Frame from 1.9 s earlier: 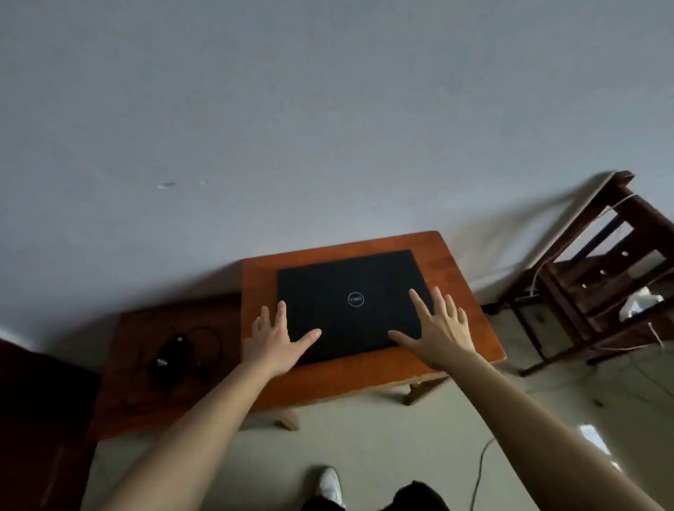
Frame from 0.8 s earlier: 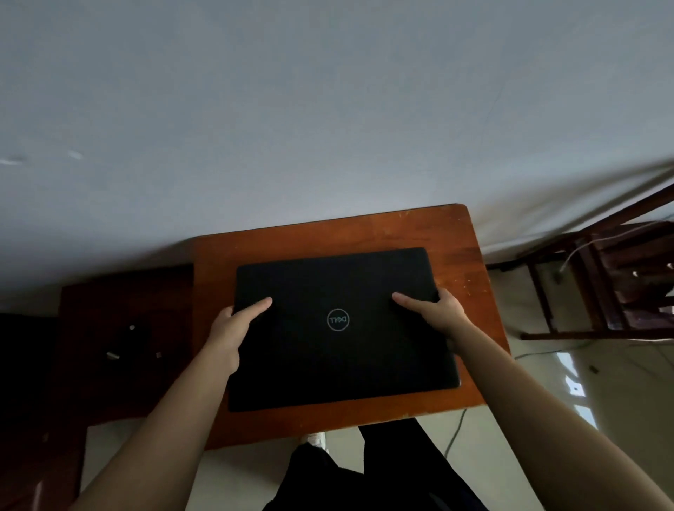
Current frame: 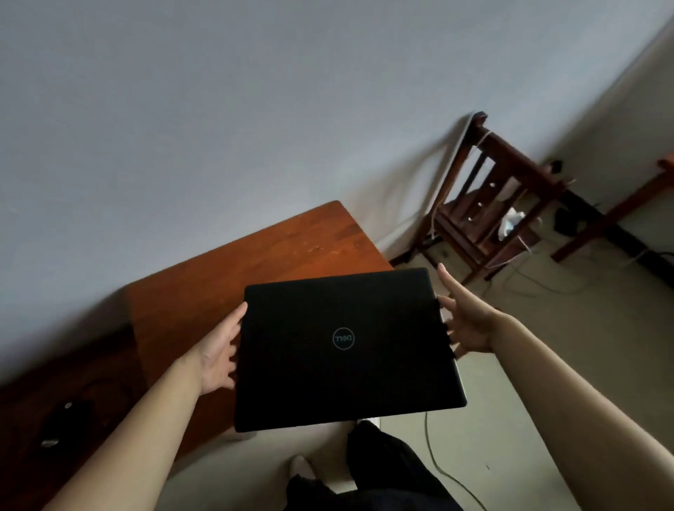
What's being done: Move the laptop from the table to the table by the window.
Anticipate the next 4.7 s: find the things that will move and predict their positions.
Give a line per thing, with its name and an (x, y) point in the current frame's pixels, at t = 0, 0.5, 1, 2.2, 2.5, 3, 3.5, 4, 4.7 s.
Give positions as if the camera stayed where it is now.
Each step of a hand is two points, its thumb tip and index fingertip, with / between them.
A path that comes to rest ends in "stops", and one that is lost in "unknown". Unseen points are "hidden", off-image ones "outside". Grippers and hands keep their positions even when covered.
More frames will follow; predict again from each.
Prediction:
black Dell laptop: (345, 346) (551, 351) outside outside outside outside outside outside outside
left hand: (250, 303)/(252, 323) (499, 262)/(461, 277) outside/(650, 267) outside outside outside outside outside outside
right hand: (439, 266)/(418, 294) outside/(659, 358) outside outside outside outside outside outside outside

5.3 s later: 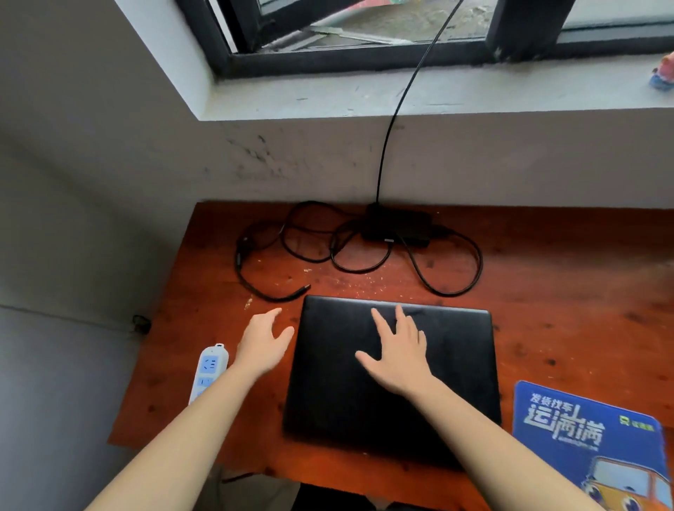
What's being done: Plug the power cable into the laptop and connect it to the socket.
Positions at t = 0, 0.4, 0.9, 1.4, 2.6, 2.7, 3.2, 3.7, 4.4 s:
left hand: (290, 326)/(278, 308) (296, 299)/(293, 276) (283, 316)/(285, 307) (286, 315)/(290, 307) (286, 311)/(292, 303) (288, 309)/(292, 301) (291, 308)/(296, 299) (278, 296)/(276, 301) (285, 298)/(282, 304)
right hand: (358, 350)/(376, 308) (334, 345)/(360, 314) stops

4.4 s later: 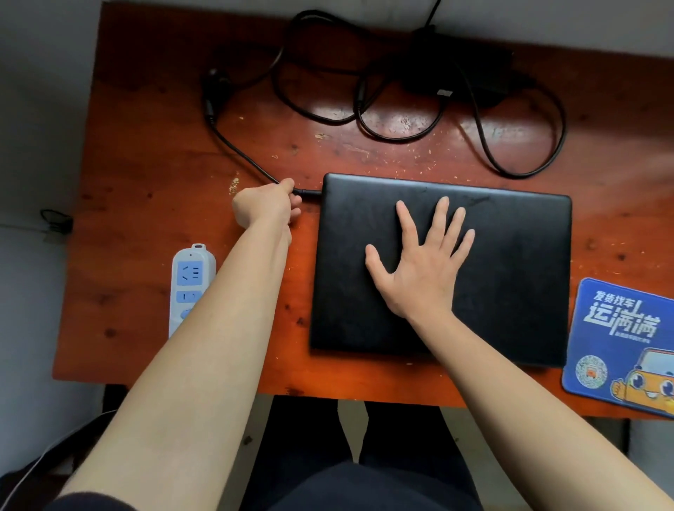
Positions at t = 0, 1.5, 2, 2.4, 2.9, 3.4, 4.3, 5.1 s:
black power cable with adapter: (360, 97) (337, 107) (353, 119) (364, 116) (375, 117) (368, 123) (364, 112) (362, 110)
white power strip with blue sockets: (191, 292) (191, 292) (189, 292) (220, 319) (206, 292) (170, 293) (174, 285) (118, 311)
left hand: (290, 181)/(286, 190) (229, 184)/(184, 154) (235, 273)/(153, 266) (249, 314)/(186, 297) (238, 292)/(162, 265) (220, 294)/(154, 258) (227, 332)/(172, 231) (168, 313)/(152, 214)
right hand: (373, 246)/(407, 205) (263, 148)/(270, 144) (300, 254)/(296, 242) (343, 276)/(338, 292) (349, 255)/(342, 286) (245, 304)/(271, 280) (236, 284)/(277, 254) (233, 270)/(263, 251)

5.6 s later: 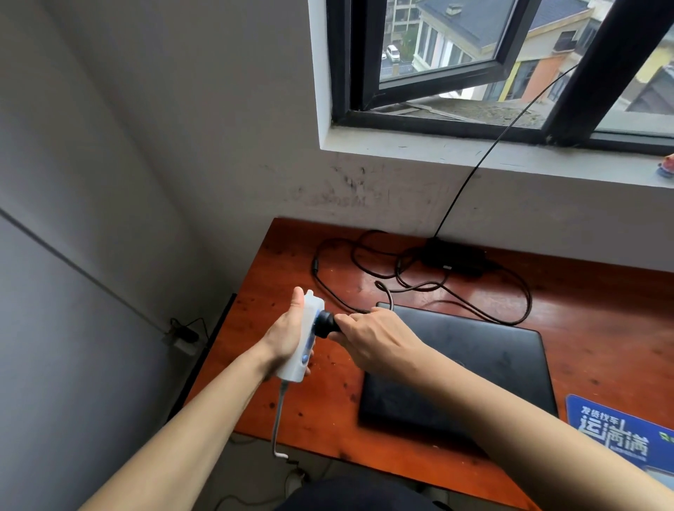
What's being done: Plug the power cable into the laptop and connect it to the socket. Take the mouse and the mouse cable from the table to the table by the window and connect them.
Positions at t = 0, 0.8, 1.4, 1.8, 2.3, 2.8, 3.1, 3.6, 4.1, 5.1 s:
white power strip with blue sockets: (301, 337) (306, 347) (317, 327) (305, 322) (306, 325) (305, 354) (305, 354) (305, 354) hidden hidden
left hand: (300, 289)/(321, 321) (314, 299)/(325, 336) (322, 347)/(311, 326) (307, 336)/(289, 322) (308, 340)/(289, 322) (255, 328)/(224, 313) (130, 495)/(60, 493) unknown
right hand: (331, 330)/(343, 328) (332, 338)/(347, 337) (360, 324)/(357, 304) (363, 344)/(380, 320) (366, 341)/(381, 318) (363, 287)/(374, 254) (283, 334)/(284, 289) outside unknown

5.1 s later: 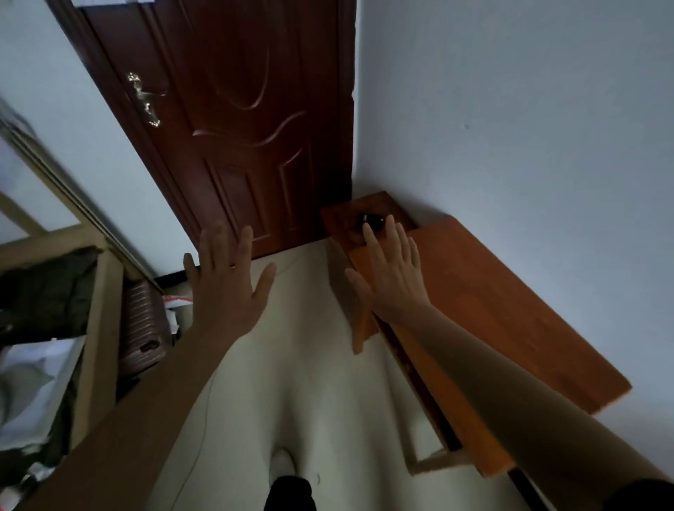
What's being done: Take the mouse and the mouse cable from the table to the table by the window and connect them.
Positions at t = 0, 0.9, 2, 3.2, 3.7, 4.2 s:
black computer mouse: (370, 222) (370, 222) (372, 219) (379, 180) (406, 111) (393, 110)
thin black USB mouse cable: hidden (367, 240) (367, 240) (369, 213) (363, 166) (317, 194)
left hand: (269, 266)/(245, 232) (328, 167)/(328, 150) (371, 204)/(379, 196) (372, 179)/(379, 167) (390, 112)/(402, 96) (354, 110)/(385, 88)
right hand: (349, 268)/(367, 226) (376, 179)/(397, 162) (380, 227)/(396, 234) (383, 222)/(391, 228) (394, 167)/(391, 168) (316, 202)/(312, 208)

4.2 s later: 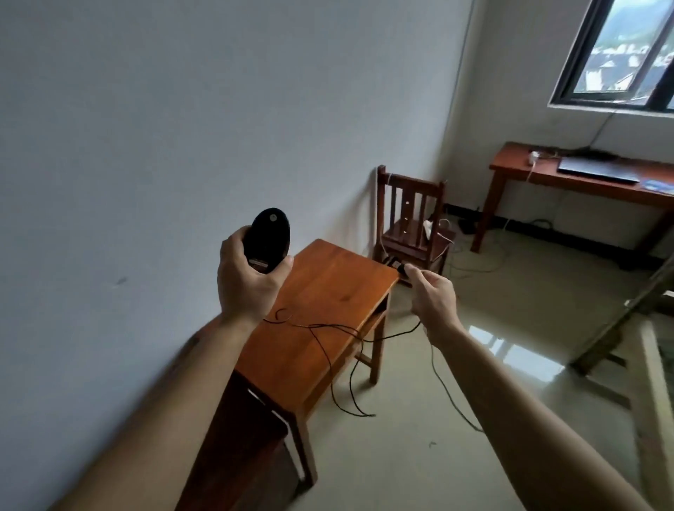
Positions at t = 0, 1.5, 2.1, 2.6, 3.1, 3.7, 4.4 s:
black computer mouse: (266, 240) (572, 190) (625, 144) (647, 122) outside outside (669, 184)
thin black USB mouse cable: (348, 337) (609, 229) (645, 176) (667, 148) outside outside outside
left hand: (292, 257)/(258, 231) (577, 177)/(571, 177) (642, 140)/(620, 144) (658, 120)/(646, 124) outside outside/(672, 159) (667, 181)/(657, 186)
right hand: (408, 266)/(401, 287) (651, 211)/(643, 216) outside/(673, 164) outside outside outside outside

